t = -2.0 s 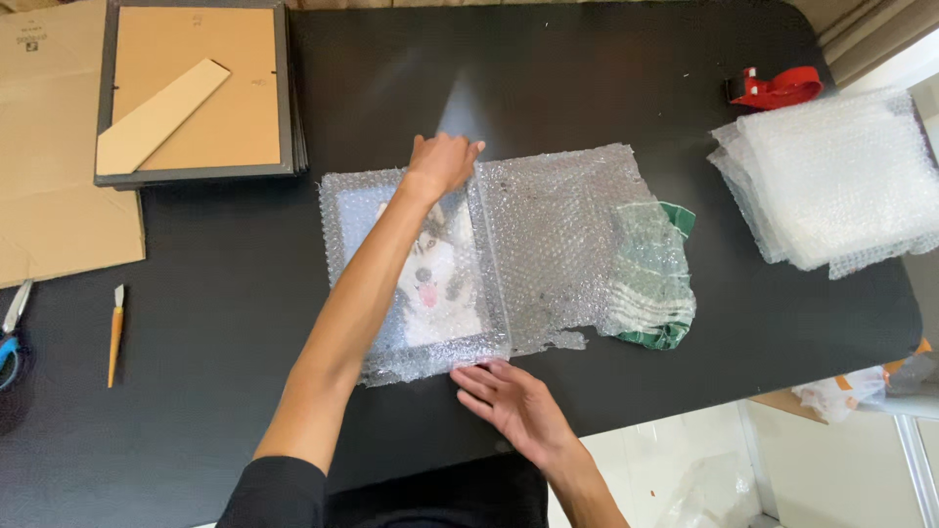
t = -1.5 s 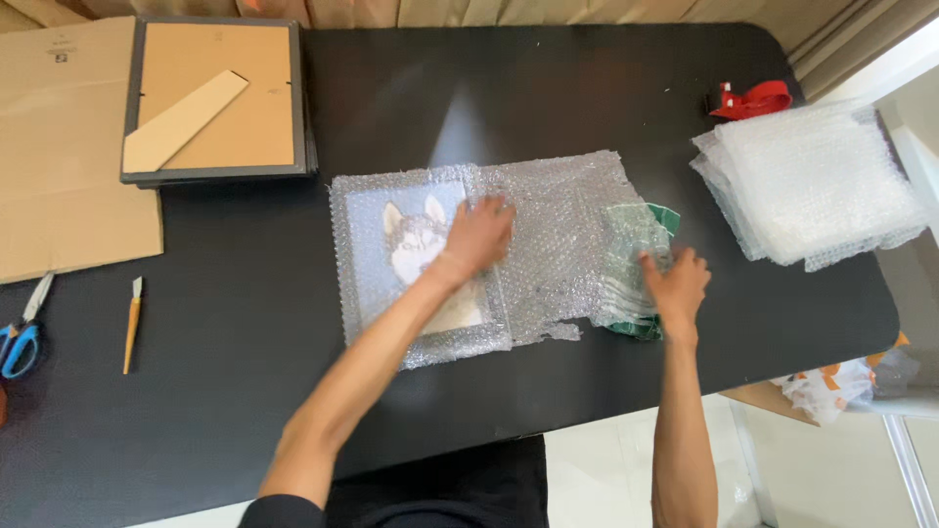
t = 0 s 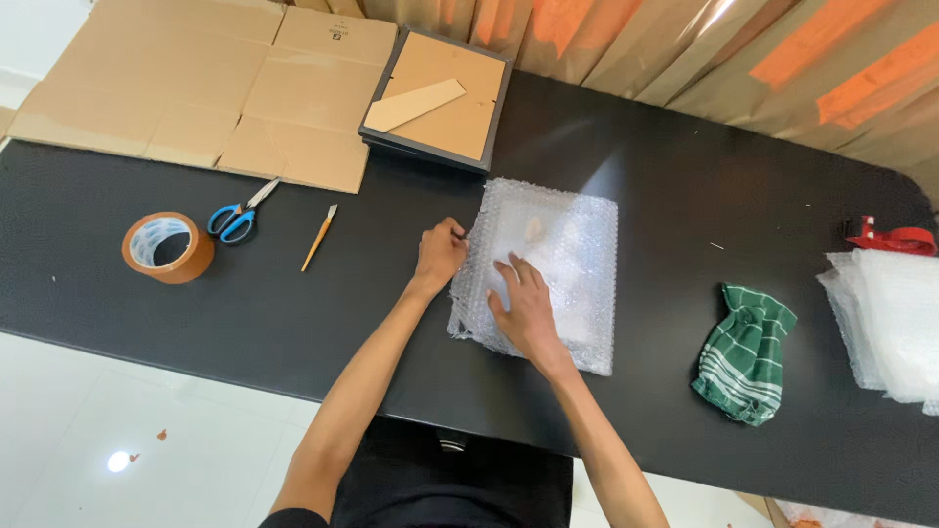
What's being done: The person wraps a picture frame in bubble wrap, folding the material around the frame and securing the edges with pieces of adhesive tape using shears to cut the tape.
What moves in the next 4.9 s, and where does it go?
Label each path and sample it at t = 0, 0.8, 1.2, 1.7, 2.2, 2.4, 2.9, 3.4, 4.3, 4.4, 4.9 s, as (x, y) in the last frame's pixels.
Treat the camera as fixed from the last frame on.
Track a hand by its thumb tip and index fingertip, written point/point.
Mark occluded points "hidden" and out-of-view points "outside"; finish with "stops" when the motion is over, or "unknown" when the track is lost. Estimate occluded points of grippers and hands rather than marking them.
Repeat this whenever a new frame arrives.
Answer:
left hand: (462, 243)/(461, 237) (486, 254)/(478, 249) (479, 241)/(473, 244) (472, 230)/(469, 226) (493, 242)/(475, 236) (496, 244)/(485, 262) (534, 315)/(523, 322) (531, 333)/(530, 332) (526, 238)/(529, 212) (515, 235)/(518, 211) (490, 254)/(495, 226)
right hand: (491, 291)/(496, 265) (600, 292)/(621, 288) (564, 299)/(613, 284) (586, 296)/(618, 291) (581, 297)/(617, 285) (591, 289)/(619, 270) (597, 260)/(595, 231) (582, 252)/(576, 224) (560, 255)/(565, 228) (582, 262)/(589, 236) (608, 297)/(626, 276)

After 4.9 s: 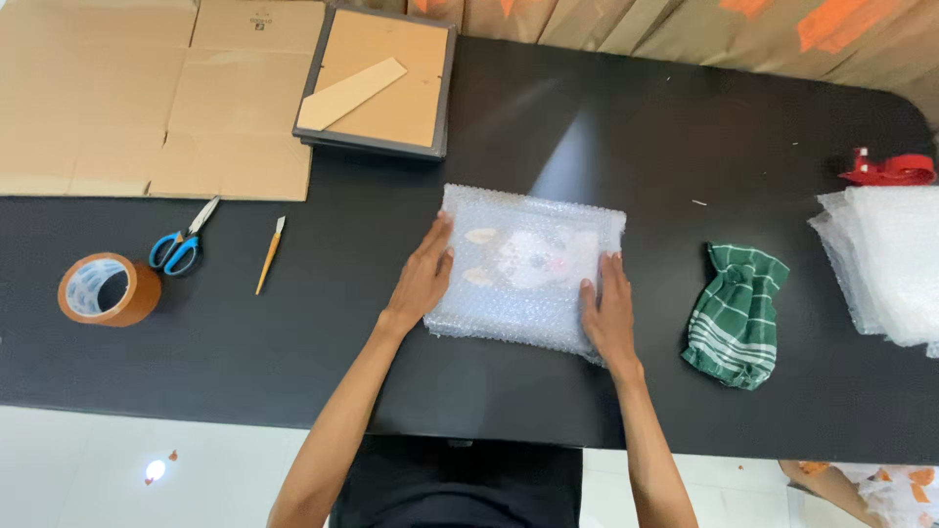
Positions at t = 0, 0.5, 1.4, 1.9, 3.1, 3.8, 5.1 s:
roll of brown packing tape: (109, 289) (109, 289) (109, 289) (104, 288) (462, 274) (470, 264) (471, 262)
left hand: (451, 252)/(454, 221) (430, 270)/(441, 245) (239, 321)/(250, 304) (140, 307)/(119, 304) (478, 314)/(462, 293) (493, 303)/(489, 292) (491, 301)/(490, 288)
right hand: (584, 281)/(601, 255) (583, 297)/(590, 271) (336, 324)/(329, 310) (249, 337)/(242, 325) (477, 296)/(482, 283) (502, 289)/(508, 282) (512, 285)/(511, 286)

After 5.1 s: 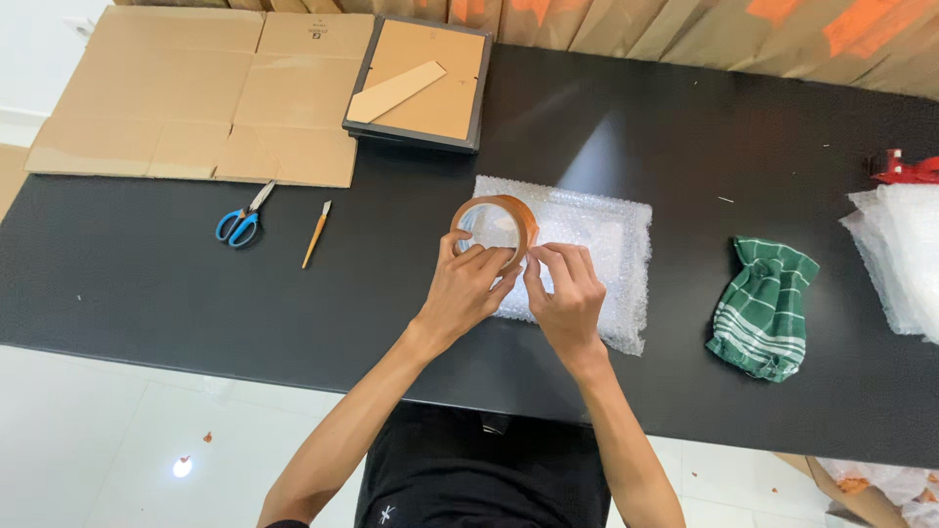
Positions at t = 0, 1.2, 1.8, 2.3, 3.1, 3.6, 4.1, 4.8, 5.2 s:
roll of brown packing tape: (494, 235) (506, 254) (504, 280) (498, 289) (500, 291) stops
left hand: (512, 273)/(512, 260) (506, 271)/(505, 264) (496, 277)/(504, 273) (496, 282)/(507, 278) (494, 284)/(509, 274) (496, 294)/(513, 283) (496, 293)/(510, 285) (490, 288)/(503, 284) (494, 296)/(510, 290)
right hand: (532, 254)/(531, 253) (546, 263)/(549, 250) (540, 286)/(534, 284) (541, 296)/(536, 296) (536, 306)/(534, 295) (541, 309)/(536, 312) (534, 300)/(532, 302) (533, 302)/(527, 305) (534, 302)/(536, 307)

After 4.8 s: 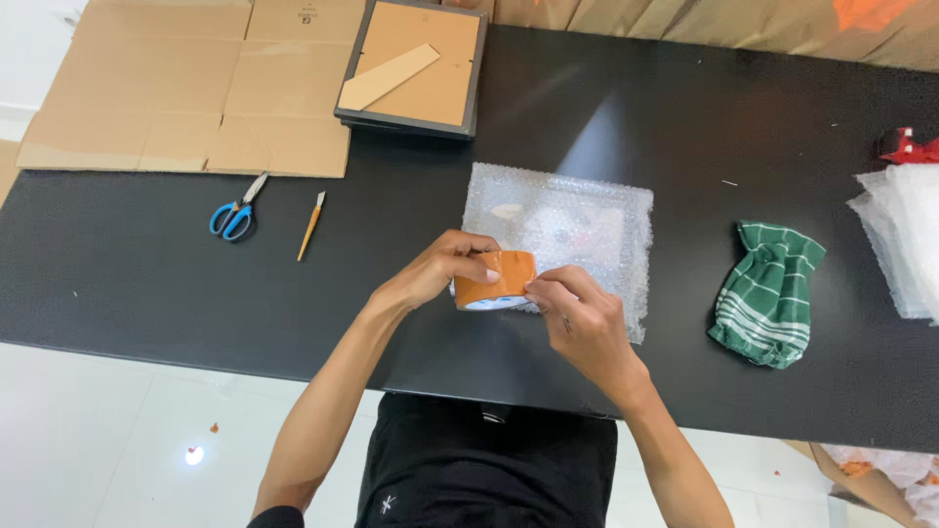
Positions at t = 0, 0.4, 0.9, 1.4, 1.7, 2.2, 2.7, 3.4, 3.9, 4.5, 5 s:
roll of brown packing tape: (496, 280) (497, 285) (501, 288) (511, 301) (513, 297) (514, 298) (532, 302) (528, 299) (528, 300) (534, 306) (528, 299)
left hand: (490, 276)/(503, 272) (494, 284)/(511, 278) (498, 287)/(509, 282) (509, 316)/(512, 312) (511, 323)/(511, 315) (510, 325)/(511, 319) (519, 335)/(533, 320) (524, 329)/(533, 318) (523, 330)/(523, 321) (527, 340)/(541, 324) (524, 337)/(540, 315)
right hand: (534, 290)/(528, 294) (535, 291)/(537, 295) (551, 295)/(547, 284) (550, 286)/(539, 274) (548, 301)/(541, 289) (562, 295)/(549, 314) (572, 297)/(565, 306) (575, 299)/(572, 287) (574, 296)/(566, 305) (581, 304)/(572, 314) (568, 314)/(560, 321)

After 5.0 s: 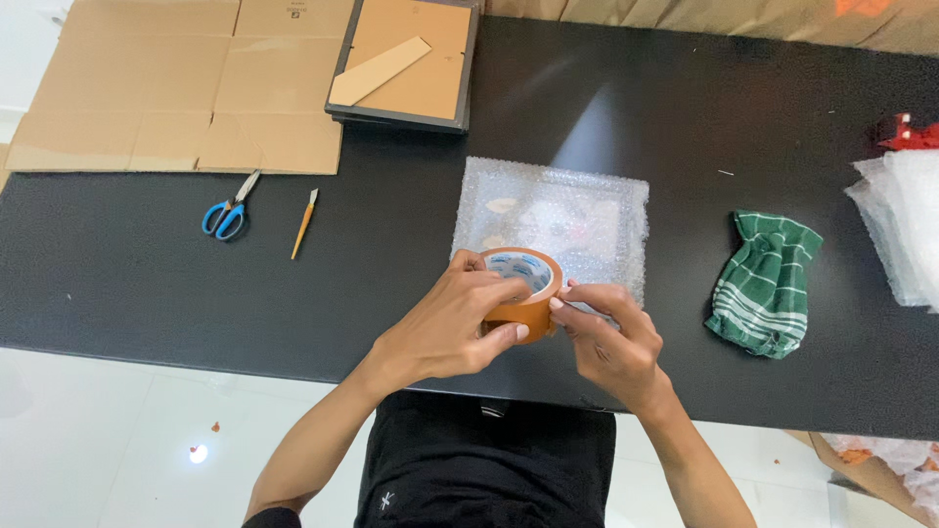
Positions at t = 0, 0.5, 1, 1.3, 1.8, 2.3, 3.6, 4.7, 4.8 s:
roll of brown packing tape: (519, 293) (511, 280) (514, 290) (518, 291) (513, 280) (508, 276) (501, 282) (491, 309) (495, 310)
left hand: (516, 332)/(532, 309) (515, 327)/(515, 325) (506, 330)/(514, 318) (512, 331)/(527, 316) (506, 320)/(525, 300) (512, 320)/(514, 313) (503, 316)/(506, 305) (486, 320)/(485, 322) (491, 319)/(496, 321)
right hand: (560, 308)/(552, 315) (560, 303)/(557, 306) (557, 308)/(562, 300) (549, 313)/(552, 311) (542, 300)/(546, 295) (544, 294)/(543, 294) (529, 298)/(529, 302) (530, 309)/(531, 313) (535, 314)/(534, 317)

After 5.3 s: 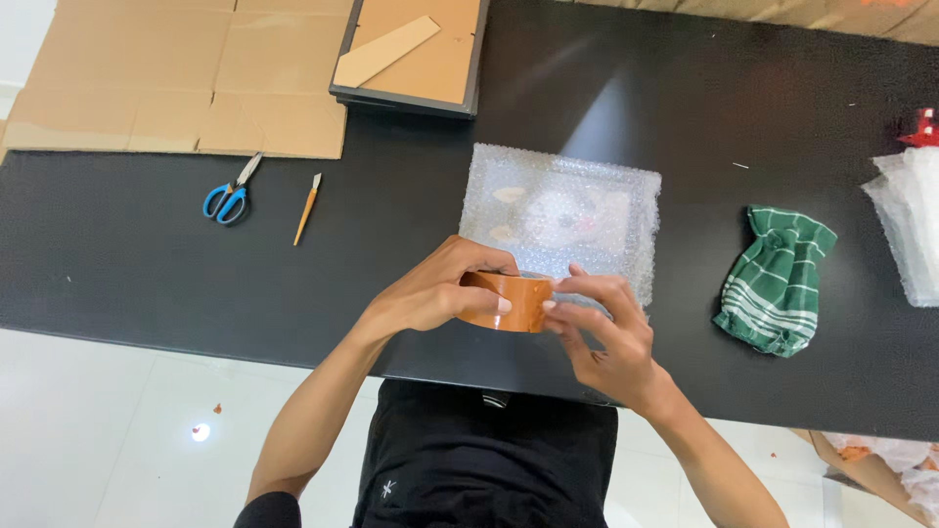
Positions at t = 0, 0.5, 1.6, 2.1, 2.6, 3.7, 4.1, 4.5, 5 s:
roll of brown packing tape: (506, 299) (503, 297) (497, 307) (501, 311) (497, 319) (501, 323) (510, 324) (506, 327) (498, 331)
left hand: (502, 305)/(503, 307) (499, 303)/(508, 299) (495, 308)/(509, 303) (498, 320)/(497, 320) (492, 323)/(497, 324) (488, 322)/(505, 323) (496, 323)/(525, 314) (493, 323)/(526, 310) (483, 321)/(518, 315)
right hand: (547, 316)/(543, 308) (534, 323)/(537, 314) (541, 333)/(553, 298) (542, 314)/(543, 313) (544, 318)/(545, 323) (539, 314)/(533, 317) (559, 320)/(550, 327) (559, 329)/(558, 340) (565, 351)/(590, 300)

